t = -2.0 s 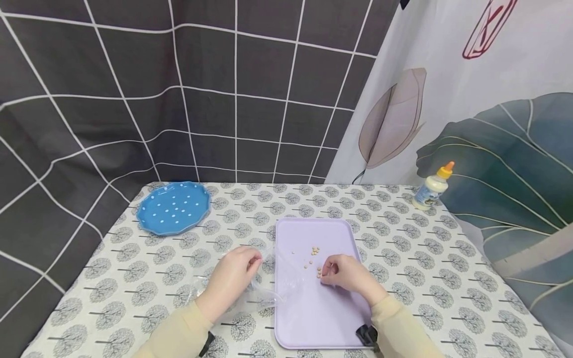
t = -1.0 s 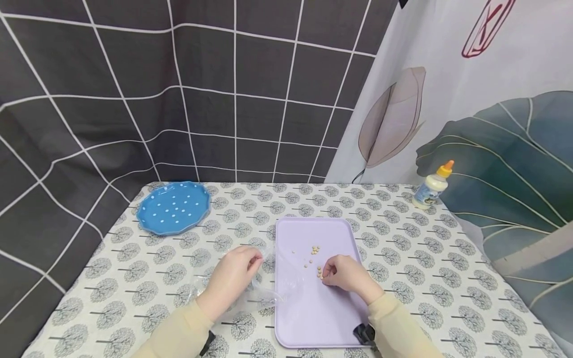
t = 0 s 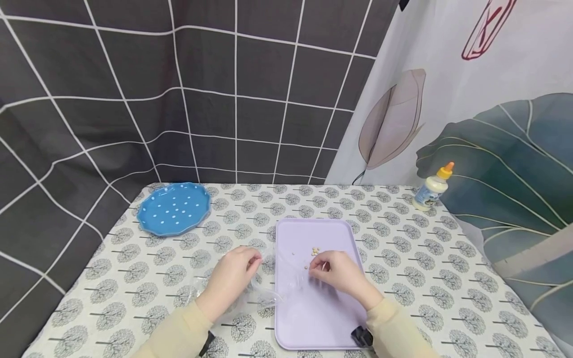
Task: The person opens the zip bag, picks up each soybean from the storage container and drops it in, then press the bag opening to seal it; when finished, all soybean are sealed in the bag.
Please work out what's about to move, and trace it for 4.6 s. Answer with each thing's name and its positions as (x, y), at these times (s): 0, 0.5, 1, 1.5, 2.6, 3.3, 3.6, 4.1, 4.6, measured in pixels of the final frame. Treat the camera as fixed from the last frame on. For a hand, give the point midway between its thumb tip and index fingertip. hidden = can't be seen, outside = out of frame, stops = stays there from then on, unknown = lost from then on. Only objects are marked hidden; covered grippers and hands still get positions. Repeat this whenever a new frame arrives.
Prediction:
right hand: (313, 274) (303, 279) (303, 280) (309, 276) (326, 278) (327, 281) (327, 281) (326, 281) (318, 278)

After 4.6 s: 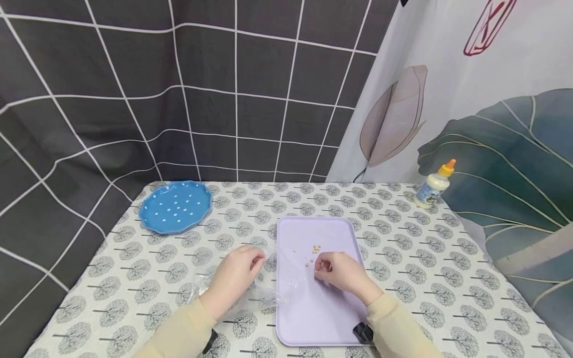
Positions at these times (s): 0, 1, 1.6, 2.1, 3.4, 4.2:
soybean: (315, 274) (304, 278) hidden hidden hidden hidden
right hand: (319, 275) (308, 282) (313, 277) (323, 273) stops

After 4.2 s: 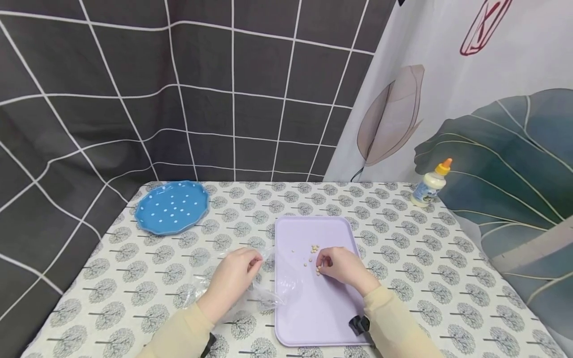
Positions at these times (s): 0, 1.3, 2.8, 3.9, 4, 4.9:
soybean: (318, 271) (298, 278) hidden hidden hidden hidden
soybean: hidden hidden (318, 273) (317, 272) (317, 271) (300, 274)
right hand: (323, 271) (302, 283) (324, 273) (322, 275) (322, 275) (305, 278)

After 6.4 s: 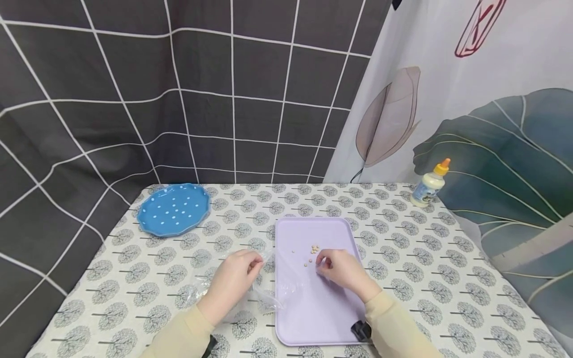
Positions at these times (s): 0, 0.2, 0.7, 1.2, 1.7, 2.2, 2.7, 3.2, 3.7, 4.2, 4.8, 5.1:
soybean: hidden (317, 271) (317, 271) (316, 270) (316, 270) (316, 268) (307, 268) (299, 275) hidden hidden hidden hidden
right hand: (320, 270) (324, 272) (321, 273) (320, 274) (321, 273) (320, 270) (311, 272) (303, 280) (304, 279) (310, 270) (315, 265) (314, 262)

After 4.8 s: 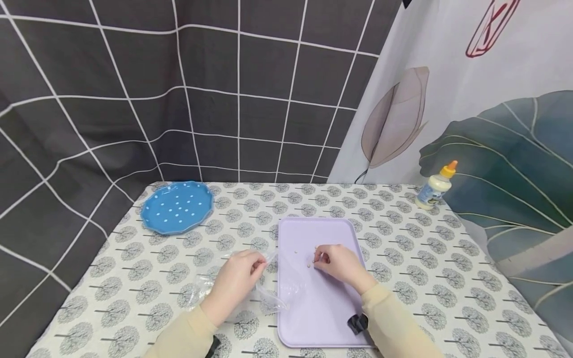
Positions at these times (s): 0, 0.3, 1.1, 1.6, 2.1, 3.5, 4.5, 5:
soybean: (313, 263) (313, 263) (314, 262) (310, 265) (301, 277) hidden hidden hidden
right hand: (319, 266) (317, 263) (317, 264) (314, 269) (306, 283) (315, 269) stops

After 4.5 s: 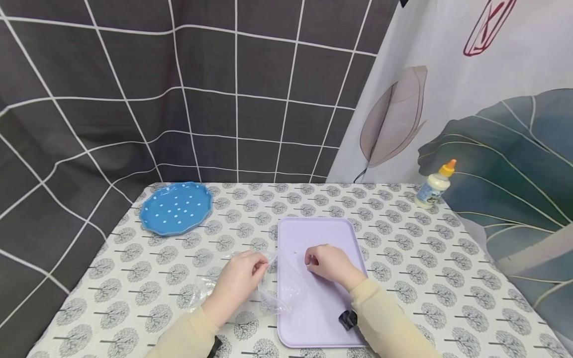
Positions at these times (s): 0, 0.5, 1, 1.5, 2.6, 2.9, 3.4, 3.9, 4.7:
soybean: (307, 266) (306, 267) (298, 264) (293, 272) hidden hidden hidden hidden hidden
right hand: (311, 268) (310, 269) (302, 269) (298, 275) (304, 260) (304, 255) (300, 253) (298, 254) (298, 259)

